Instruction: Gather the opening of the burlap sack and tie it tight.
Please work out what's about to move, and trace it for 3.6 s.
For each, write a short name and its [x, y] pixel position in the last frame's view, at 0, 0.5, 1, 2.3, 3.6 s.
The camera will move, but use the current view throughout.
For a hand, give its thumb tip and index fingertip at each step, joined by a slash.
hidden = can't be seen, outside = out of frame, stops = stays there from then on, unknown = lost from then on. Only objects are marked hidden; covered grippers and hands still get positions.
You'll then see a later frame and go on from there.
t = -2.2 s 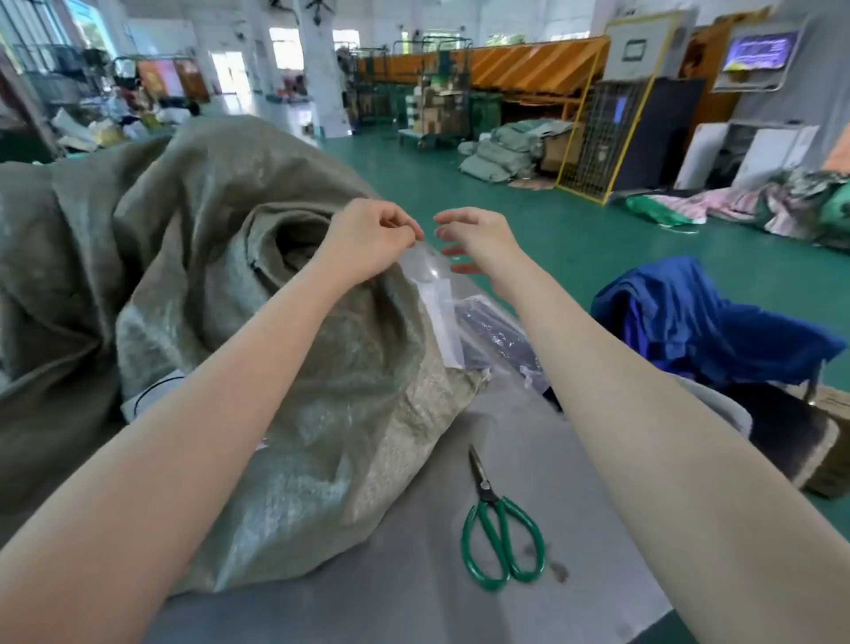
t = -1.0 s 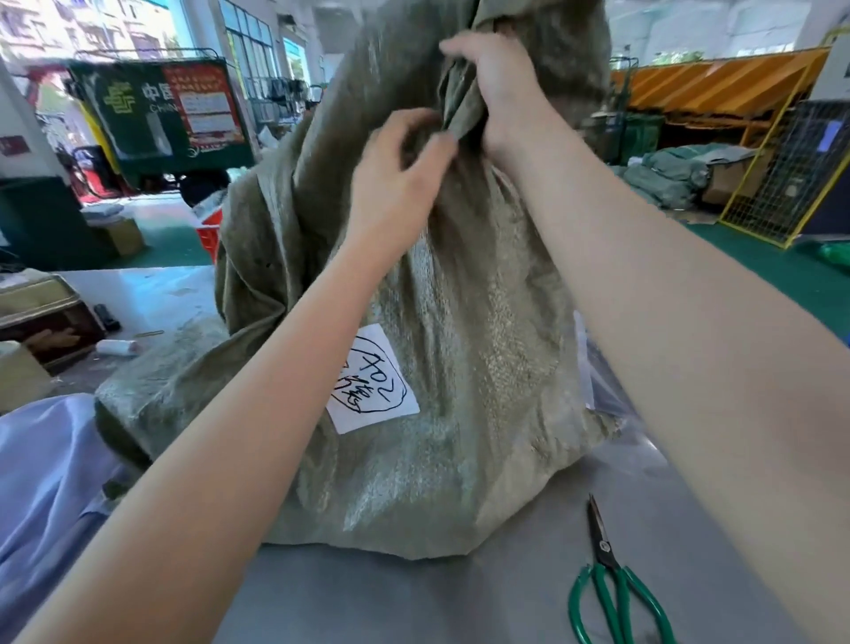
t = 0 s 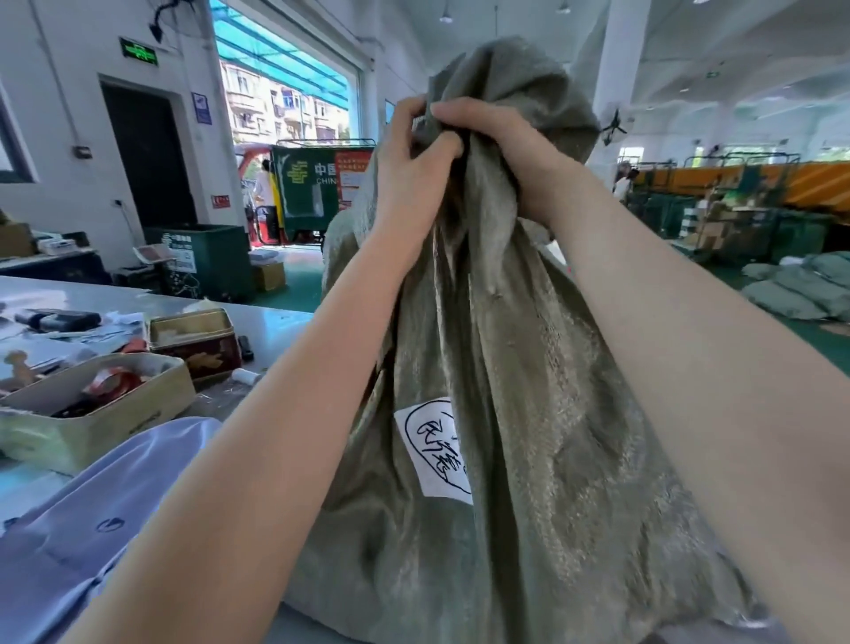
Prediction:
gray-green woven sack: [491, 392] [469, 376] [478, 384] [467, 384] [479, 411]
left hand: [451, 145]/[450, 112] [432, 115]/[422, 140] [420, 96]/[427, 85] [393, 192]/[418, 186] [413, 258]/[411, 245]
right hand: [435, 117]/[417, 140] [448, 130]/[454, 121] [400, 213]/[387, 206] [370, 218]/[377, 220] [413, 280]/[440, 263]

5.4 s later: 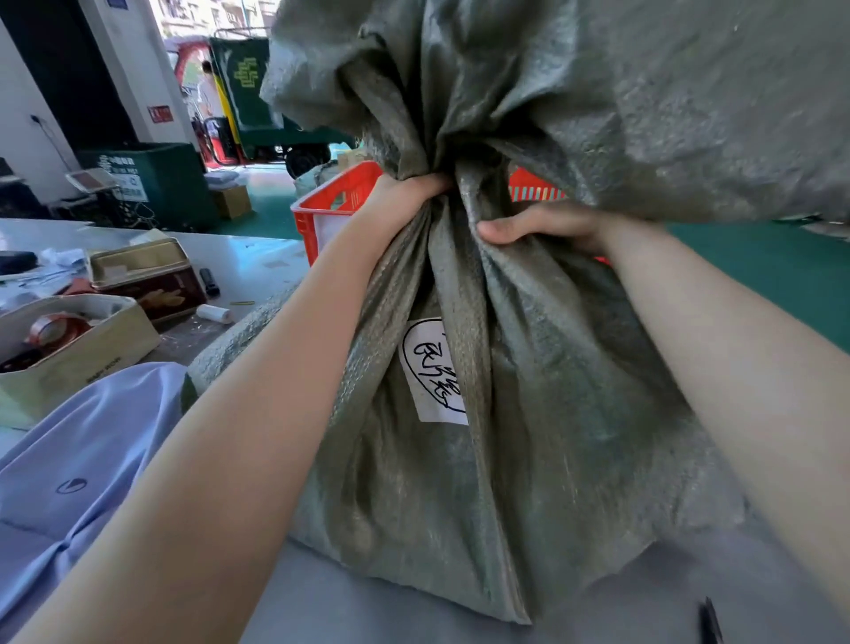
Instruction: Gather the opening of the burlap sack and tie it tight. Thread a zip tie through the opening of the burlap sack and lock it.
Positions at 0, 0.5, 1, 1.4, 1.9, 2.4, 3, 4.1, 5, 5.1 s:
gray-green woven sack: [498, 352] [484, 348] [472, 365] [475, 480] [461, 463] [467, 430] [471, 441] [538, 482] stops
black zip tie: hidden hidden hidden hidden hidden hidden hidden hidden [840, 624] [757, 597]
left hand: [461, 183]/[437, 162] [479, 201]/[475, 194] [502, 213]/[480, 196] [538, 408]/[529, 412] [575, 506]/[540, 477] [515, 504]/[490, 495] [571, 518]/[539, 460] [834, 636]/[816, 607] [766, 617]/[784, 628] [719, 597]/[740, 614]
right hand: [465, 226]/[466, 243] [420, 233]/[434, 214] [528, 218]/[499, 218] [553, 388]/[538, 389] [581, 443]/[562, 431] [648, 537]/[632, 522] [693, 425]/[732, 421] outside outside [732, 613]/[728, 627]

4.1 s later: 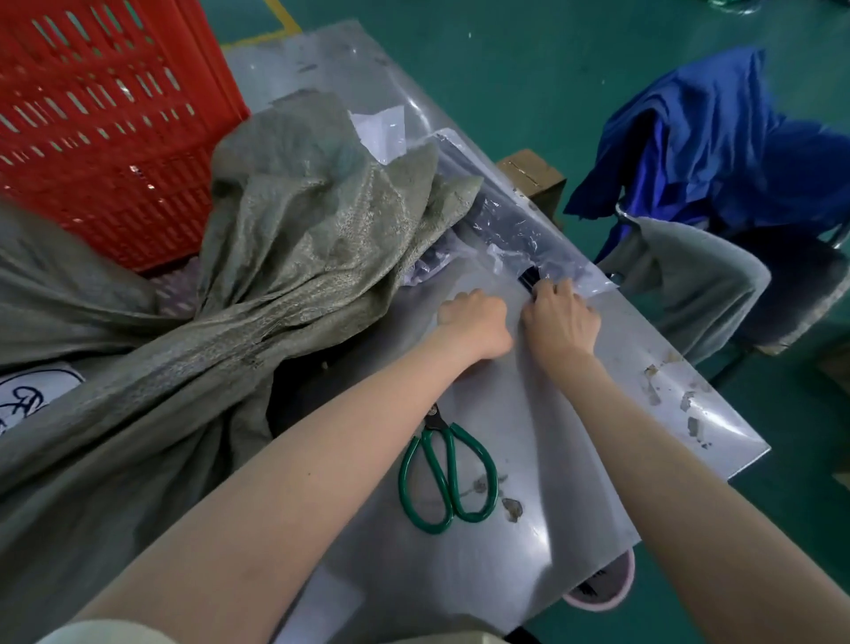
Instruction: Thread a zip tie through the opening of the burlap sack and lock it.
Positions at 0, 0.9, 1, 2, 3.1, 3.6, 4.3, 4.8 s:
gray-green woven sack: [159, 372] [159, 372] [159, 372] outside outside outside outside outside
black zip tie: hidden [482, 324] [428, 339] [351, 439] [292, 392] [236, 309] [223, 305] [266, 362]
left hand: [497, 328]/[492, 311] [443, 349]/[449, 352] [408, 355]/[416, 362] [247, 321]/[222, 280] [254, 318]/[226, 298] [182, 294]/[187, 317] [214, 311]/[253, 294] [276, 341]/[244, 342]
right hand: [544, 301]/[546, 294] [412, 443]/[419, 449] [406, 367]/[407, 380] [329, 415]/[332, 431] [299, 390]/[264, 384] [226, 314]/[207, 324] [242, 318]/[235, 318] [281, 372]/[277, 376]

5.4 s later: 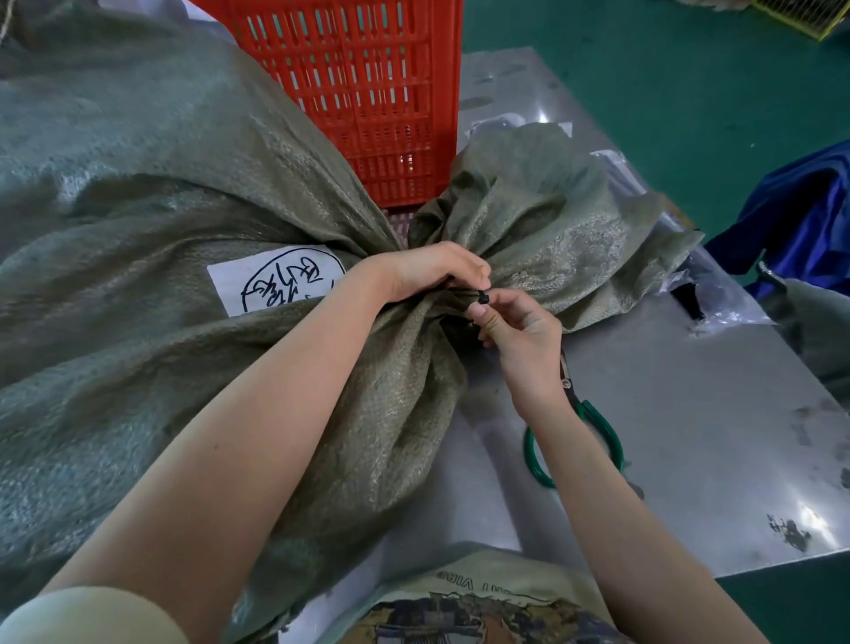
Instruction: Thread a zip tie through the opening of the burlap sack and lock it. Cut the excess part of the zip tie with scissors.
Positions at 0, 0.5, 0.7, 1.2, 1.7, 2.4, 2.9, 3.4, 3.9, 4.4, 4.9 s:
gray-green woven sack: [252, 299] [252, 299] [252, 299] [253, 291] [245, 291] [233, 290] [235, 290] [251, 297] [260, 296] [237, 293] [237, 293]
black zip tie: [471, 295] [480, 301] [475, 309] [483, 318] [475, 334] [469, 359] [469, 373] [465, 390] [439, 299] [428, 194] [452, 187]
green-handled scissors: [571, 418] [571, 418] [571, 418] [571, 418] [571, 418] [571, 418] [571, 418] [569, 423] [557, 427] [547, 376] [511, 336]
left hand: [487, 290]/[468, 293] [492, 293]/[490, 303] [492, 295]/[490, 303] [474, 296]/[481, 303] [454, 292]/[461, 299] [435, 281]/[438, 290] [431, 307]/[434, 314] [416, 313]/[449, 328] [446, 324]/[449, 316] [441, 251]/[428, 265] [445, 246]/[440, 270]
right hand: [467, 305]/[479, 303] [471, 301]/[487, 305] [493, 306]/[482, 315] [485, 329]/[492, 344] [450, 301]/[442, 334] [453, 347]/[454, 370] [440, 340]/[442, 359] [577, 425]/[589, 402] [546, 430]/[573, 423] [526, 366]/[550, 351] [482, 343]/[522, 310]

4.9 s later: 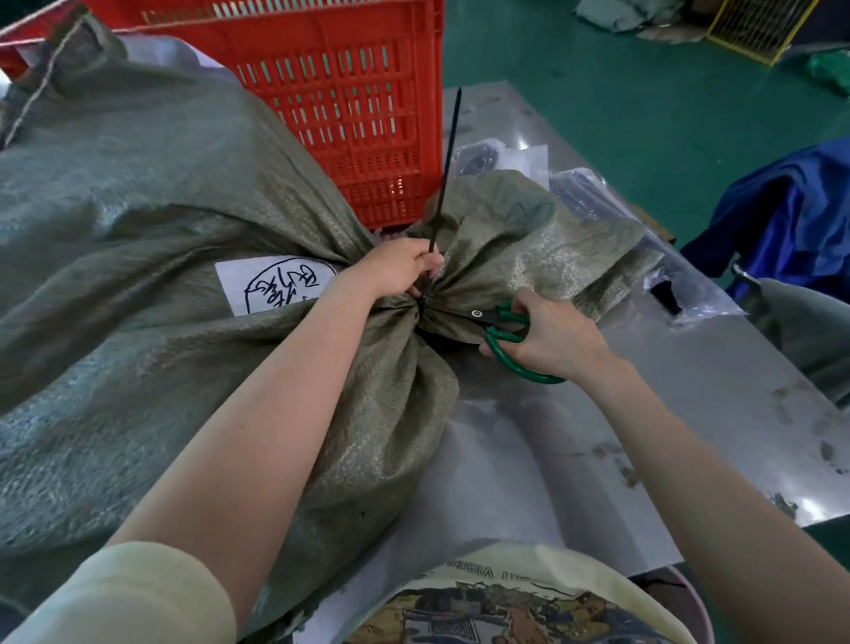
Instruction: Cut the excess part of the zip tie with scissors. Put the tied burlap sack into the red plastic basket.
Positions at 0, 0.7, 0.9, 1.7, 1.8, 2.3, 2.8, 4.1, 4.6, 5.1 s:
gray-green woven sack: [246, 305] [246, 305] [246, 305] [246, 305] [246, 305] [246, 305] [246, 305] [246, 305] [258, 311] [233, 333]
black zip tie: [441, 202] [455, 203] [456, 202] [446, 195] [446, 195] [446, 196] [475, 206] [657, 421] [633, 389] [633, 389]
green-handled scissors: [502, 327] [491, 308] [487, 308] [487, 312] [486, 311] [484, 316] [563, 359] [693, 401] stops
left hand: [437, 256]/[434, 277] [443, 257]/[437, 281] [441, 252]/[439, 279] [440, 251]/[437, 277] [441, 250]/[436, 278] [438, 249]/[434, 276] [453, 246]/[455, 271] [575, 368]/[590, 354] [439, 284]/[440, 250] [341, 245]/[319, 231]
right hand: [477, 342]/[512, 311] [469, 327]/[493, 308] [471, 325]/[496, 310] [464, 331]/[495, 320] [462, 332]/[494, 319] [473, 314]/[500, 316] [555, 357]/[583, 369] [622, 415]/[629, 428] [497, 371]/[500, 397] [385, 237]/[394, 238]

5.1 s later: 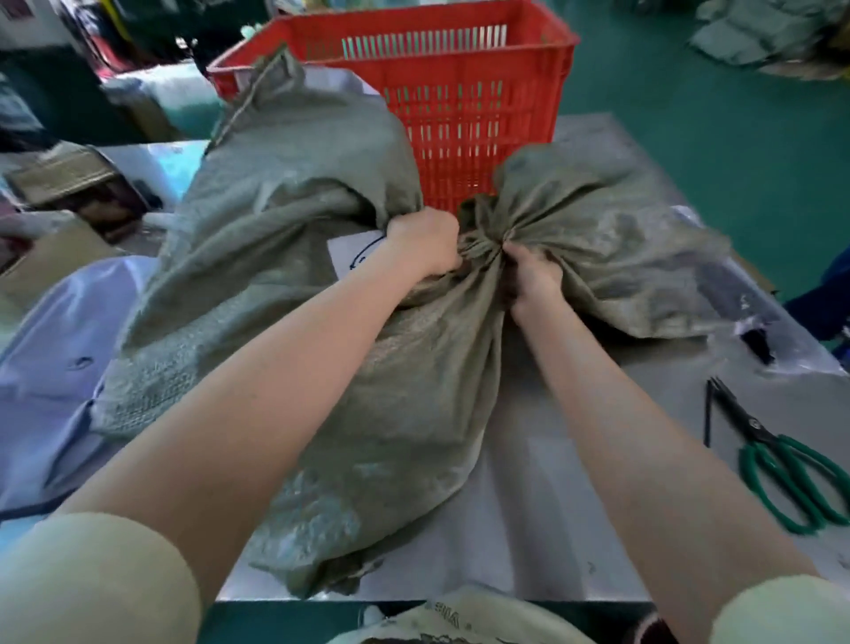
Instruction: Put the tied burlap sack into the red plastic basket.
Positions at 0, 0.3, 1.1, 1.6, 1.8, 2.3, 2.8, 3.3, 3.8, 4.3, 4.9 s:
gray-green woven sack: [359, 312] [384, 272] [385, 216] [315, 80] [313, 17] outside outside outside outside outside outside
left hand: [457, 252]/[438, 238] [422, 110]/[397, 106] [252, 37]/[253, 69] outside outside outside outside outside outside outside outside
right hand: [492, 250]/[501, 252] [455, 91]/[460, 82] [383, 94]/[393, 79] outside outside outside outside outside outside outside outside

